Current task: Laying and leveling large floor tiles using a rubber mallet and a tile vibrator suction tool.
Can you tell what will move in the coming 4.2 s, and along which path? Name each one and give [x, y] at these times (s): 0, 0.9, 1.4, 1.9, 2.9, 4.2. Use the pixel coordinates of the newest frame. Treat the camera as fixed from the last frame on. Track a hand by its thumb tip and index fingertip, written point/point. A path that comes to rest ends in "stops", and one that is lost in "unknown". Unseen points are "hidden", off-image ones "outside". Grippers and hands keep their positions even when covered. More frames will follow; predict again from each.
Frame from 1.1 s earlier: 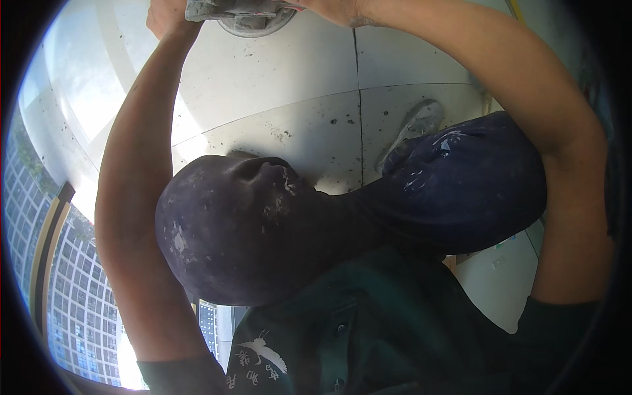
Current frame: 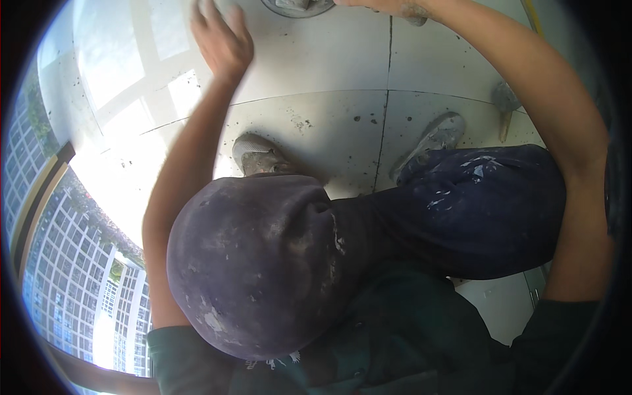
gray tile vibrator suction tool: [298, 5] outside outside outside outside outside
right hand: [374, 4]/[405, 1] outside [374, 10]/[390, 1] [383, 18]/[392, 5] outside unknown

